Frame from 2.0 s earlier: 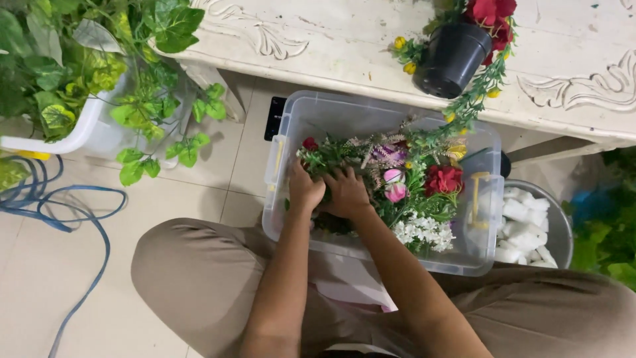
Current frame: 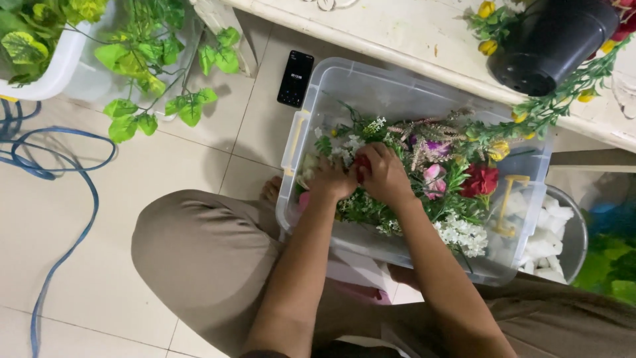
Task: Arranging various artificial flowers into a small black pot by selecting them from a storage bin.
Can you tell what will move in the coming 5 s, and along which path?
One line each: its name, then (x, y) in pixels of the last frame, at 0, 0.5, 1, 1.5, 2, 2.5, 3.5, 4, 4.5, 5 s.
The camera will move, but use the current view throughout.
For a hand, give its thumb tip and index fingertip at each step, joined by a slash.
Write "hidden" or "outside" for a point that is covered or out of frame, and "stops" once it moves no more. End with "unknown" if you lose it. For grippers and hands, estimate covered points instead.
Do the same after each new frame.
pale cream artificial rose: hidden hidden hidden hidden (330, 137) (405, 122) (556, 123) (588, 94) (583, 138) (549, 170)
black pot with red and gold flowers and yellow-bud greenery: (556, 42) (556, 42) (556, 42) (556, 42) (556, 42) (556, 42) (556, 42) (556, 42) (517, 80) (471, 113)
red artificial flower sprig: (363, 163) (383, 175) (383, 175) (383, 175) (383, 175) (376, 159) (380, 168) stops
left hand: (341, 168)/(334, 157) (370, 191)/(357, 180) (357, 183)/(335, 169) (361, 204)/(347, 191) (367, 184)/(340, 158) (379, 145)/(366, 110) (599, 164)/(554, 111) (591, 95)/(602, 39) (549, 139)/(497, 89) (507, 180)/(474, 108)
right hand: (363, 167)/(360, 153) (332, 164)/(334, 153) (323, 159)/(324, 154) (317, 164)/(314, 161) (342, 149)/(334, 138) (418, 146)/(409, 128) (525, 152)/(546, 122) (559, 125)/(597, 81) (554, 164)/(574, 132) (534, 198)/(546, 165)

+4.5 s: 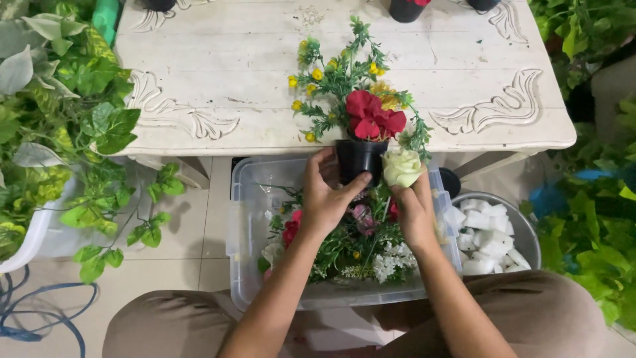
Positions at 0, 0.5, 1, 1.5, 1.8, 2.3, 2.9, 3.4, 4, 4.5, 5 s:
pale cream artificial rose: (401, 167) (392, 194) (367, 213) (343, 244) (393, 230) (365, 209) (364, 212) (361, 211) (358, 210) (373, 202) (375, 203)
black pot with red and gold flowers and yellow-bud greenery: (364, 139) (345, 170) (331, 186) (336, 182) (336, 185) (337, 186) (338, 189) (336, 189) (337, 191) (341, 190) (343, 189)
left hand: (372, 177)/(339, 154) (365, 211)/(325, 171) (366, 225)/(339, 185) (358, 220)/(344, 185) (354, 218)/(334, 179) (366, 230)/(340, 184) (371, 219)/(350, 183) (367, 214)/(353, 186) (370, 214)/(364, 194) (374, 212)/(362, 179) (375, 210)/(367, 190)
right hand: (393, 190)/(396, 164) (393, 217)/(389, 192) (362, 232)/(371, 205) (345, 255)/(348, 228) (378, 240)/(391, 208) (359, 220)/(370, 194) (353, 219)/(372, 194) (348, 219)/(369, 193) (346, 216)/(363, 194) (357, 213)/(380, 187) (359, 210)/(379, 180)

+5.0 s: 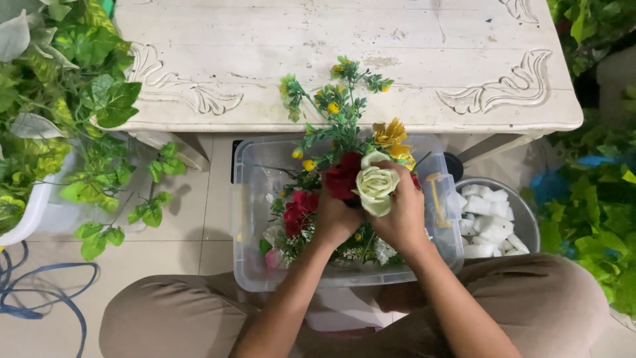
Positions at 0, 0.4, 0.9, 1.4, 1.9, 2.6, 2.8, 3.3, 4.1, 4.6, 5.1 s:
pale cream artificial rose: (377, 184) (371, 184) (356, 183) (336, 178) (343, 189) (324, 184) (307, 151) (244, 146) (74, 68) (7, 0) outside
black pot with red and gold flowers and yellow-bud greenery: (344, 171) (341, 170) (331, 167) (324, 151) (325, 160) (305, 143) (286, 117) (219, 110) (110, 21) outside outside
left hand: (377, 192)/(369, 171) (374, 185)/(369, 167) (369, 183)/(356, 159) (357, 182)/(338, 155) (361, 185)/(334, 154) (341, 183)/(297, 146) (331, 183)/(275, 138) (217, 165)/(228, 127) (77, 100)/(78, 58) (11, 16)/(18, 1) (28, 2)/(53, 8)
right hand: (360, 191)/(381, 161) (356, 192)/(374, 160) (344, 213)/(387, 158) (375, 192)/(385, 183) (369, 189)/(377, 188) (353, 186)/(359, 156) (343, 173)/(347, 147) (298, 142)/(292, 120) (168, 69)/(183, 39) (106, 21)/(131, 2) (93, 15)/(118, 5)

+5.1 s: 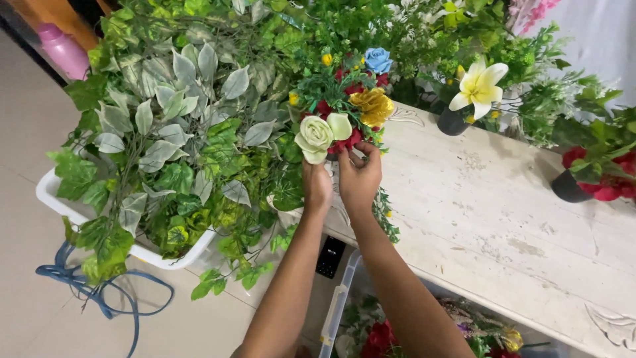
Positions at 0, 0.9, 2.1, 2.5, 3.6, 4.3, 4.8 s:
left hand: (322, 140)/(320, 137) (333, 157)/(324, 144) (331, 165)/(318, 150) (337, 165)/(320, 155) (434, 207)/(407, 177) (499, 156)/(462, 131) (499, 142)/(468, 120)
right hand: (342, 149)/(357, 145) (338, 151)/(353, 149) (334, 154)/(349, 154) (339, 157)/(351, 157) (442, 191)/(470, 185) (483, 149)/(518, 150) (477, 140)/(517, 136)

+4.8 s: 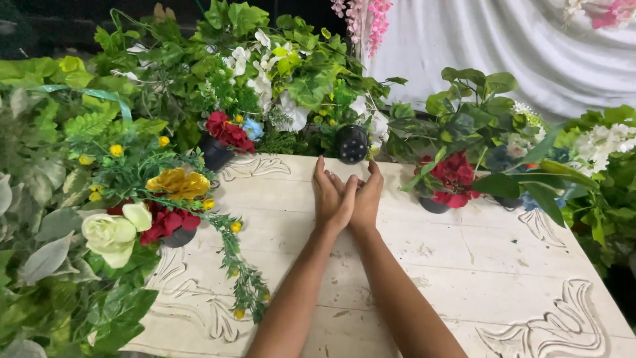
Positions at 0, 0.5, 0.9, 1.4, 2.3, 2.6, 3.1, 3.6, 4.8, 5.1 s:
black pot with pale yellow lily and green sprigs: (351, 142) (351, 141) (351, 137) (348, 154) (337, 161) (334, 159) (319, 180) (323, 225) outside outside
left hand: (354, 178)/(322, 159) (359, 155)/(335, 140) (346, 151)/(336, 154) (339, 170)/(330, 158) (326, 176)/(320, 178) (322, 175)/(315, 175) (314, 198)/(297, 199) (327, 285)/(326, 275) outside outside
right hand: (336, 179)/(372, 163) (340, 152)/(370, 137) (350, 150)/(359, 155) (342, 174)/(366, 158) (331, 195)/(351, 175) (335, 190)/(351, 169) (318, 194)/(322, 182) (330, 277)/(336, 251) outside outside

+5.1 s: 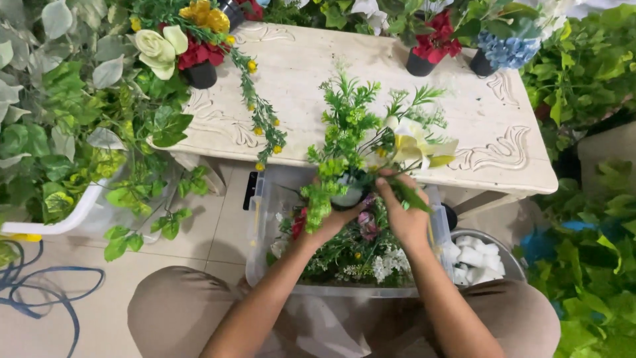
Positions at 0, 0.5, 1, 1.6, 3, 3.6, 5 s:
left hand: (363, 205)/(345, 183) (380, 203)/(358, 176) (376, 200)/(354, 167) (376, 202)/(355, 171) (372, 213)/(367, 188) (370, 211)/(360, 183) (367, 208)/(343, 175)
right hand: (375, 182)/(378, 176) (374, 175)/(383, 170) (375, 175)/(381, 163) (369, 184)/(382, 182) (371, 186)/(380, 188) (369, 186)/(375, 188) (377, 198)/(380, 183)

